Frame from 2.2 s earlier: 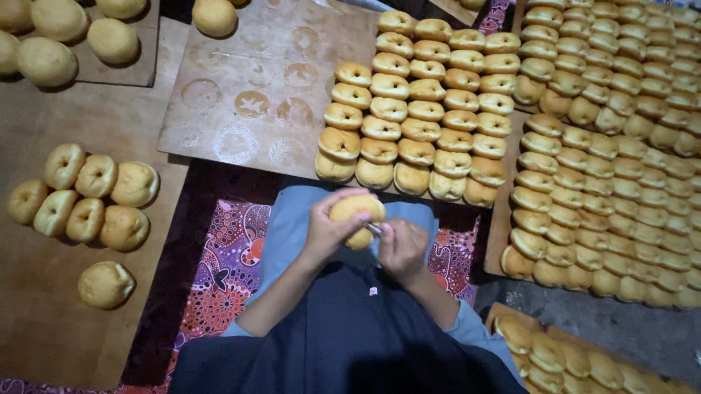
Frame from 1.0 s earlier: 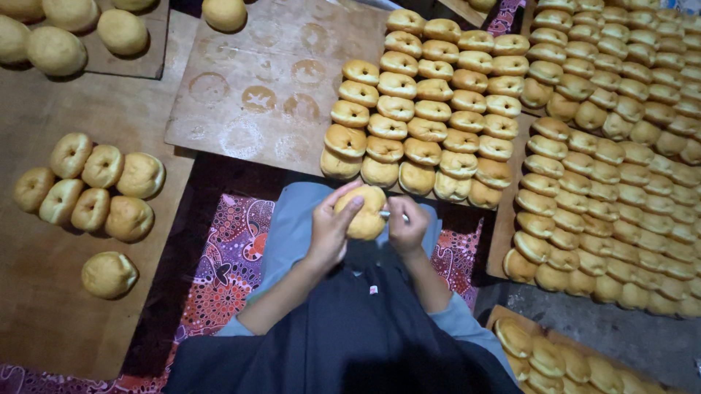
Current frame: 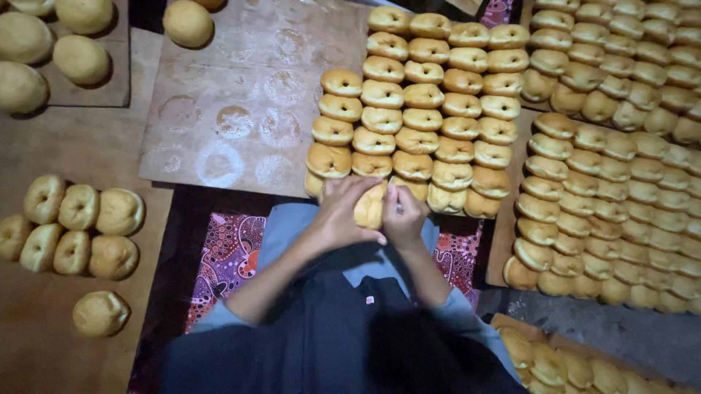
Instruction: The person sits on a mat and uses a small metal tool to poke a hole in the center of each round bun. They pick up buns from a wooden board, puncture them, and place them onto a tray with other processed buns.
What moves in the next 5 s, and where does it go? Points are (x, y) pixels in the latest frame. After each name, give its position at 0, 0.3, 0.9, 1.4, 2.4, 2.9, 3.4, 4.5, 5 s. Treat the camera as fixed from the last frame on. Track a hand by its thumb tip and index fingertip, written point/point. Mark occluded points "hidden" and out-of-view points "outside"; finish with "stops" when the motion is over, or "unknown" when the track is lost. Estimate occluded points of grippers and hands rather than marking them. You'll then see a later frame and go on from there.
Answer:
small metal poking tool: (399, 208) (438, 177) (435, 166) (403, 181) (395, 242) (399, 234) (394, 223) (466, 188) (445, 174)
round golden bun: (371, 206) (337, 92) (350, 49) stops
round golden bun: (188, 23) (188, 23) (188, 23) (246, 47) (359, 232) (362, 233) (361, 225) (330, 13) (356, 22)
left hand: (376, 240)/(373, 184) (334, 110)/(344, 77) (264, 29)/(245, 7) (244, 48)/(220, 32) (367, 227)/(364, 198) (367, 218)/(368, 199) (353, 203)/(361, 191) (325, 28)/outside (309, 2)/outside
right hand: (391, 187)/(388, 193) (457, 167)/(446, 171) (454, 157)/(445, 164) (417, 170)/(411, 178) (398, 227)/(398, 237) (388, 219)/(386, 222) (380, 207)/(380, 210) (488, 178)/(477, 182) (463, 161)/(455, 171)

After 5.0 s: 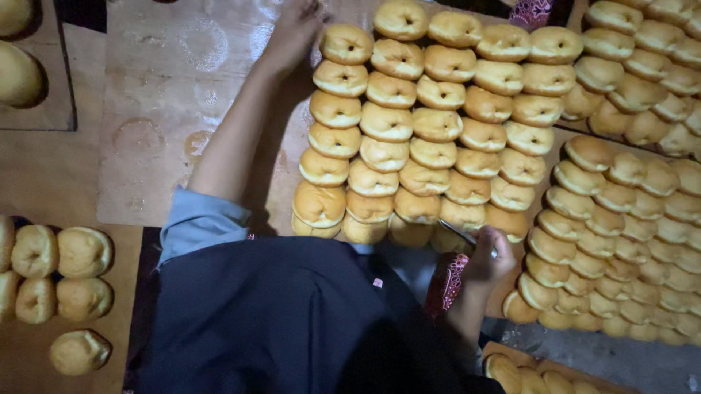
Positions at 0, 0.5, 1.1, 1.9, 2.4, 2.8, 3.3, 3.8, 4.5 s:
small metal poking tool: (467, 238) (443, 229) (406, 344) (413, 379) (417, 373) (414, 331) (407, 307) (425, 271) (512, 229)
round golden-brown bun: hidden hidden (354, 302) (383, 363) (384, 338) (374, 323) (369, 292) (388, 252) (352, 1)
left hand: (310, 18)/outside (256, 20)/outside (331, 306)/(344, 263) (391, 383)/(397, 340) (386, 348)/(388, 314) (380, 320)/(384, 295) (366, 279)/(374, 264) (390, 294)/(398, 235) (337, 10)/(345, 1)
right hand: (490, 229)/(478, 234) (455, 229)/(449, 227) (417, 352)/(423, 350) (423, 377)/(423, 377) (425, 370)/(423, 363) (396, 318)/(393, 316) (389, 290)/(390, 293) (434, 257)/(433, 255) (541, 223)/(521, 232)

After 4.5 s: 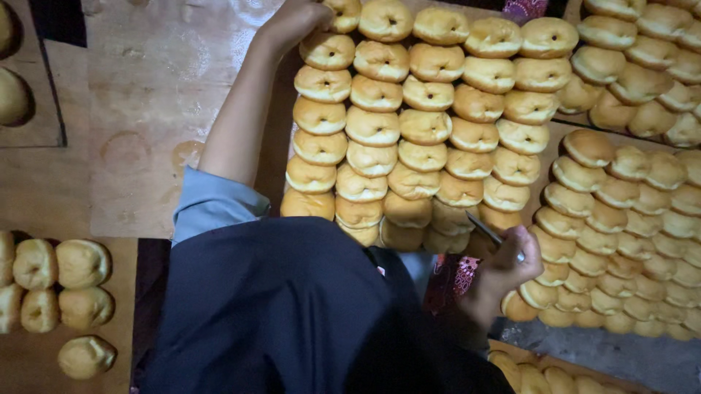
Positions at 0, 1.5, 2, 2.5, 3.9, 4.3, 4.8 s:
small metal poking tool: (493, 235) (380, 341) (404, 343) (397, 344) (322, 316) (334, 316) (405, 324)
round wrinkled golden bun: (85, 358) (248, 238) (273, 231) (269, 225) stops
pair of punctured golden buns: (8, 309) (8, 309) (8, 309) (8, 309) outside outside (276, 190)
left hand: (324, 21)/(333, 13) (257, 265)/(223, 235) (261, 259)/(254, 224) (262, 248)/(242, 231) outside (14, 285)/outside (288, 215)/(276, 166)
right hand: (520, 229)/(502, 238) (387, 349)/(385, 338) (412, 351)/(409, 342) (403, 350)/(400, 341) (332, 322)/(330, 315) (341, 322)/(341, 314) (415, 331)/(412, 324)

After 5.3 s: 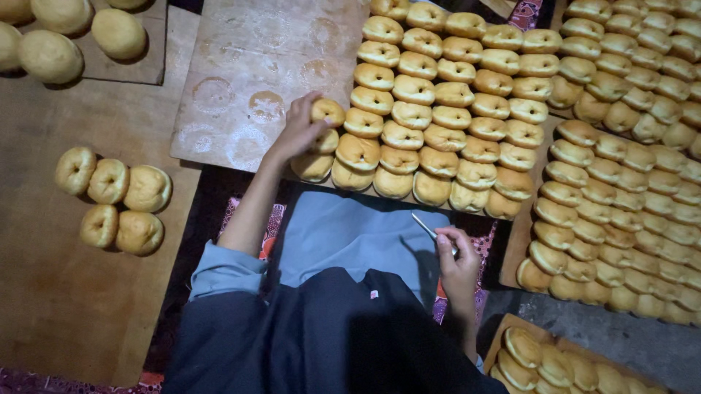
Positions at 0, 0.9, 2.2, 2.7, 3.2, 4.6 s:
small metal poking tool: (432, 233) (421, 231) (404, 223) (447, 212) (437, 206) (415, 206)
pair of punctured golden buns: (121, 230) (121, 230) (229, 128) (327, 75) stops
row of three punctured golden buns: (108, 181) (108, 181) (108, 181) (108, 181) (108, 181) (130, 178)
left hand: (328, 124)/(318, 93) (308, 116)/(296, 96) (243, 146)/(198, 116) (326, 91)/(330, 47) (332, 98)/(325, 42) (141, 186)/(80, 174)
right hand: (441, 237)/(437, 233) (430, 234)/(427, 232) (413, 228)/(410, 225) (456, 216)/(453, 213) (446, 209)/(444, 205) (425, 208)/(422, 203)

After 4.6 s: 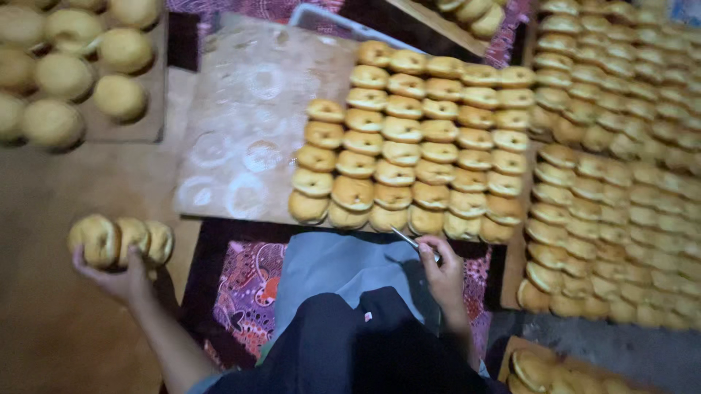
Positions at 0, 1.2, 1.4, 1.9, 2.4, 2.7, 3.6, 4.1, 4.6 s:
small metal poking tool: (413, 243) (437, 222) (433, 217) (433, 214) (418, 209) (392, 182) (376, 237) (297, 264) (174, 219)
row of three punctured golden buns: (128, 241) (316, 64) (323, 64) (323, 64) (334, 56) (331, 50) (294, 66) stops
large smooth brown wooden board: (82, 257) (82, 257) (82, 257) (82, 257) (82, 257) (82, 257) (107, 266) (95, 248) (72, 272)
left hand: (139, 246)/(77, 242) (314, 88)/(311, 34) (326, 73)/(317, 35) (318, 54)/(308, 33) (334, 56)/(321, 34) (326, 59)/(309, 35) (170, 279)/(143, 297) outside outside
right hand: (423, 244)/(420, 239) (448, 224)/(445, 222) (445, 220)/(442, 219) (444, 217)/(442, 216) (428, 212)/(425, 212) (401, 186)/(397, 183) (378, 245)/(377, 231) (280, 273)/(293, 289) (155, 231)/(155, 237)

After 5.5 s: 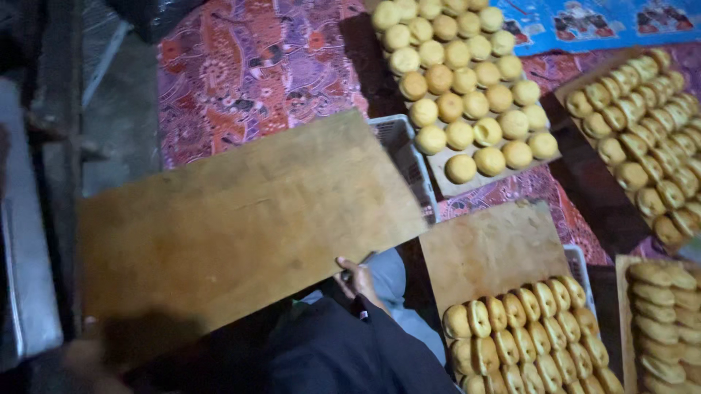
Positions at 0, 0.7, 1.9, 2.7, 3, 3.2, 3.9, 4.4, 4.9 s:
small metal poking tool: hidden (489, 284) (292, 324) (459, 333) (473, 342) (469, 328) (427, 242) (404, 195) (371, 232)
large smooth brown wooden board: (246, 235) (321, 185) outside hidden hidden hidden hidden hidden hidden
wooden board loaded with round buns: (462, 79) (462, 79) (462, 79) (462, 79) (415, 73) (412, 84) (345, 108) (341, 118) (321, 138)
left hand: (87, 306)/(100, 328) (126, 294)/(126, 296) (131, 320)/(114, 310) (429, 202)/(431, 206) (430, 187)/(424, 182) (401, 185)/(395, 182) (255, 174)/(256, 175) (278, 197)/(279, 191) (235, 218)/(241, 216)
right hand: (340, 258)/(337, 261) (456, 273)/(461, 281) (296, 326)/(284, 319) (446, 323)/(442, 315) (459, 328)/(455, 319) (455, 316)/(451, 308) (415, 239)/(411, 231) (388, 194)/(391, 184) (355, 232)/(358, 234)

